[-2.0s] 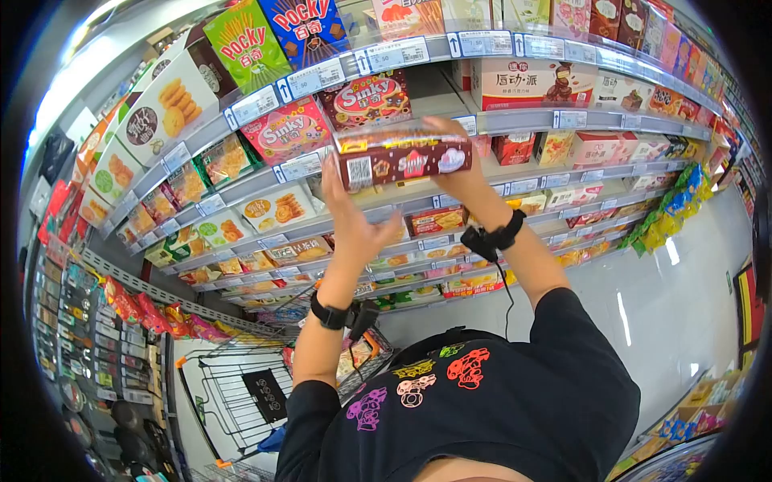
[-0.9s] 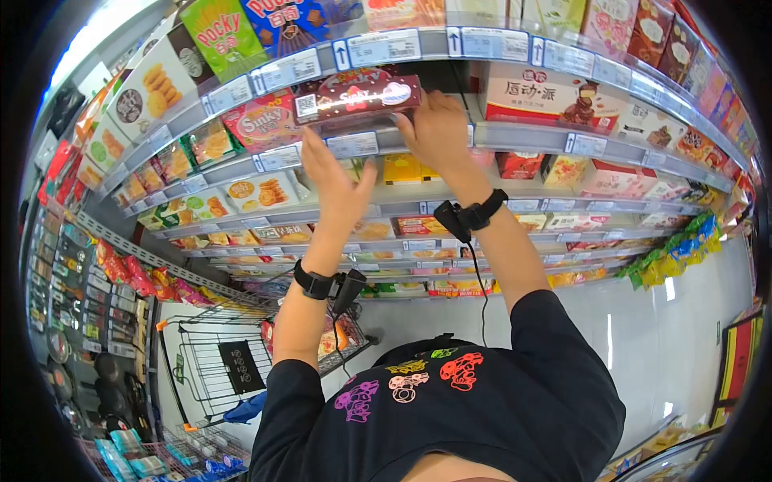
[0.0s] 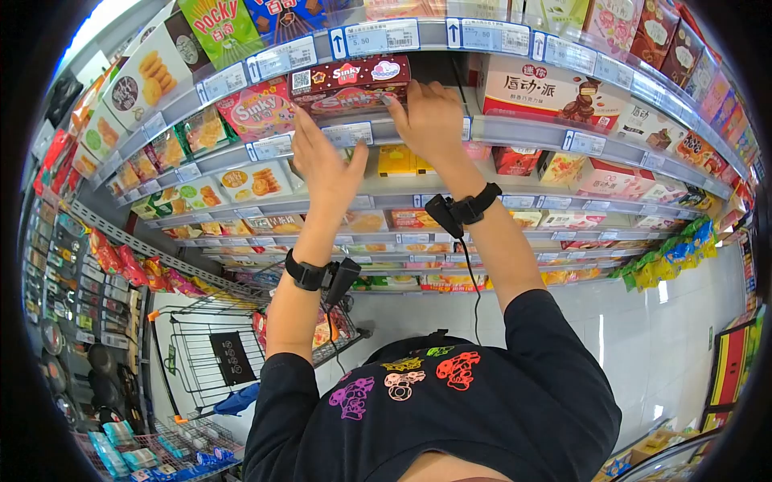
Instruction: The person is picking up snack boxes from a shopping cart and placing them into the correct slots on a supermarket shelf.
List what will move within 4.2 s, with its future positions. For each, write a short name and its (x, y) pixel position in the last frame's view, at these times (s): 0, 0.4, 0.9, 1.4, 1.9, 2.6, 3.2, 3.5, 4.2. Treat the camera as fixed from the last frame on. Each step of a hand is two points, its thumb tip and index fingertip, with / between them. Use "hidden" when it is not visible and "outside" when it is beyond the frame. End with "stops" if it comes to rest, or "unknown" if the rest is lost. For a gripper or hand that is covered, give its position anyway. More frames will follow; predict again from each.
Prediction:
brown Sinky biscuit box: (353, 101) (353, 101) (353, 101) (353, 101) (335, 94) (326, 93) (334, 88) (333, 89) (350, 87)
left hand: (360, 142)/(298, 107) (360, 145)/(304, 106) (350, 141)/(314, 89) (344, 131)/(313, 82) (362, 134)/(332, 84) (373, 129)/(343, 80) (378, 139)/(351, 91) stops
right hand: (387, 101)/(411, 98) (389, 99)/(411, 98) (392, 95)/(407, 86) (380, 98)/(404, 81) (382, 92)/(400, 78) (397, 53)/(394, 58) (411, 48)/(404, 51) (409, 53)/(402, 55) (404, 69)/(399, 61)

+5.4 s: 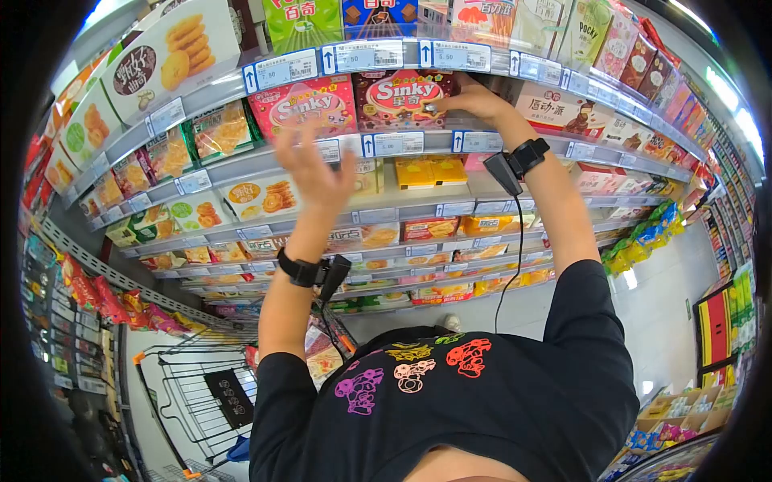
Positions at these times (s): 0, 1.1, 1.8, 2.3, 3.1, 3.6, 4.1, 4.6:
left hand: (348, 145)/(313, 112) (288, 101)/(268, 90) (308, 112)/(274, 91) (309, 110)/(267, 90) (306, 109)/(267, 88) (301, 110)/(273, 94) (303, 110)/(273, 93) (289, 100)/(272, 95)
right hand: (433, 106)/(438, 69) (440, 105)/(437, 68) (425, 71)/(417, 62) (433, 71)/(425, 62) (423, 79)/(419, 67) (446, 74)/(441, 67) (425, 77)/(418, 67) (415, 83)/(417, 67)

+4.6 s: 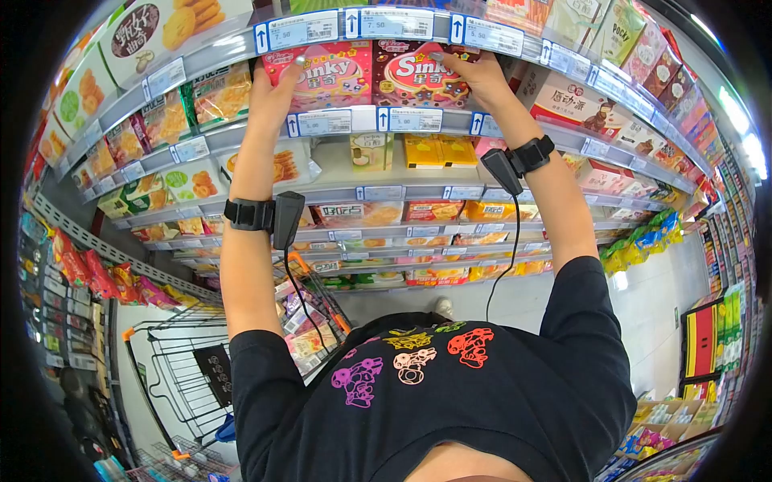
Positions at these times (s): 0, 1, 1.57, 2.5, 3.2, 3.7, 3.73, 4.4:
light pink snack box: hidden (276, 371) (276, 371) (288, 373) (255, 334) (309, 347) (316, 349) (422, 367)
left hand: (302, 64)/(283, 59) (360, 273)/(354, 256) (294, 370)/(282, 367) (295, 373)/(303, 374) (246, 340)/(268, 337) (308, 371)/(342, 341) (315, 376)/(347, 343) (414, 412)/(392, 357)
right hand: (440, 58)/(443, 42) (427, 221)/(423, 213) (327, 345)/(320, 344) (263, 363)/(271, 365) (253, 337)/(245, 325) (349, 410)/(334, 407) (354, 411)/(341, 409) (401, 397)/(405, 364)

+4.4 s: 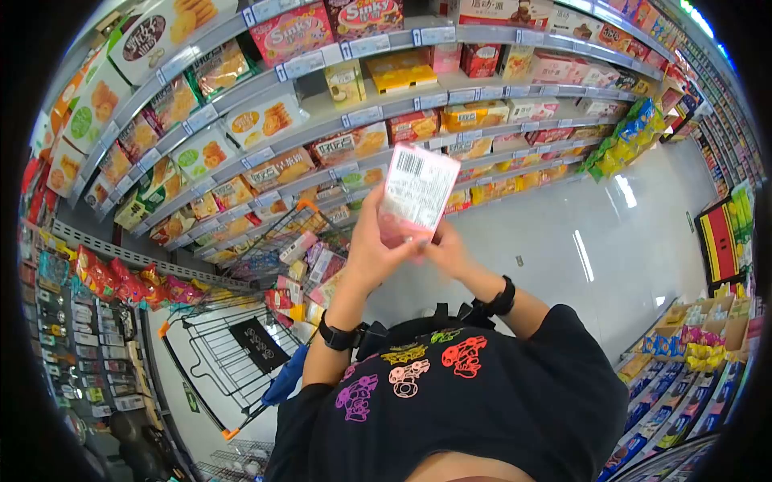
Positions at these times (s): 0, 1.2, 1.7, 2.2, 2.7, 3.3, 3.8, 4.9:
light pink snack box: (416, 195) (462, 199) (528, 142) (505, 107) (497, 64) (484, 63) (463, 61) (455, 72)
left hand: (421, 239)/(386, 183) (440, 194)/(445, 165) (480, 127)/(471, 110) (498, 114)/(491, 93) (480, 75)/(485, 59) (463, 65)/(477, 54) (458, 64)/(450, 57) (448, 62)/(441, 55)
right hand: (411, 244)/(407, 214) (500, 206)/(481, 199) (547, 169)/(538, 153) (510, 141)/(516, 106) (487, 80)/(505, 60) (485, 75)/(492, 61) (472, 61)/(479, 53) (467, 71)/(471, 66)

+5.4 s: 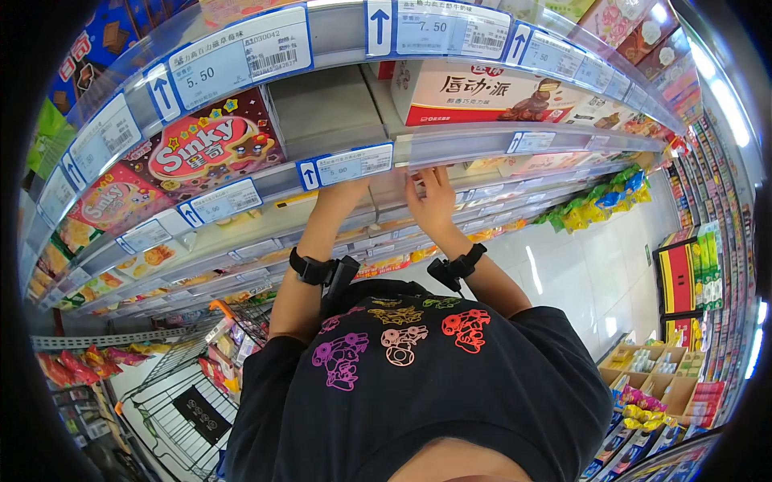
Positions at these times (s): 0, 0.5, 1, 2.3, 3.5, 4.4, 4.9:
light pink snack box: (388, 182) (387, 181) (388, 179) (381, 185) (387, 155) stops
left hand: (374, 166)/(368, 154) (371, 160)/(360, 146) (371, 166)/(359, 149) (340, 199)/(329, 172) (365, 382)/(356, 376) (240, 436)/(237, 431) (230, 411)/(229, 411)
right hand: (410, 181)/(414, 168) (409, 184)/(409, 168) (410, 187)/(412, 168) (386, 191)/(381, 174) (383, 364)/(375, 358) (250, 424)/(246, 421) (228, 385)/(232, 382)

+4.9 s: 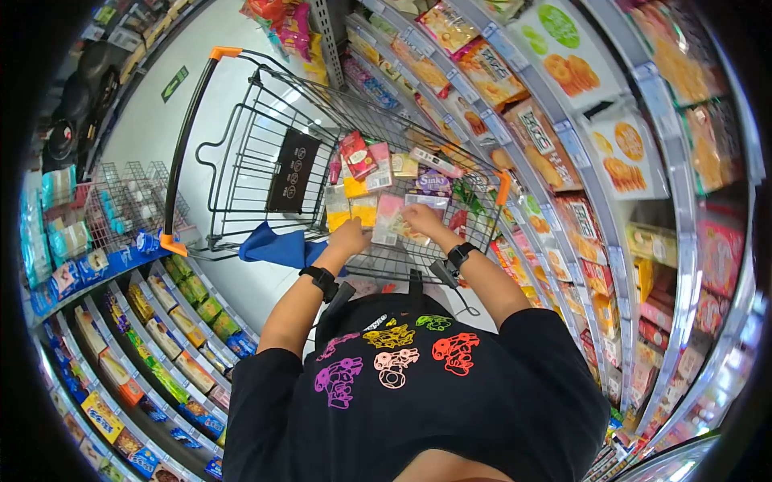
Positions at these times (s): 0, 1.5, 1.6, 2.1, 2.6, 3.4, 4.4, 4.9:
yellow snack box: (363, 213) (360, 210) (360, 209) (379, 232) (471, 356) (541, 422) (593, 327) (644, 312)
left hand: (370, 234)/(358, 226) (349, 191)/(353, 187) (349, 198)/(352, 196) (366, 233)/(376, 223) (484, 366)/(494, 355) (525, 440)/(556, 417) (592, 339)/(600, 315) (627, 337)/(652, 310)
right hand: (400, 214)/(402, 215) (363, 190)/(367, 189) (362, 184)/(365, 184) (385, 221)/(382, 218) (466, 390)/(473, 374) (535, 448)/(530, 438) (599, 360)/(597, 339) (643, 332)/(646, 316)

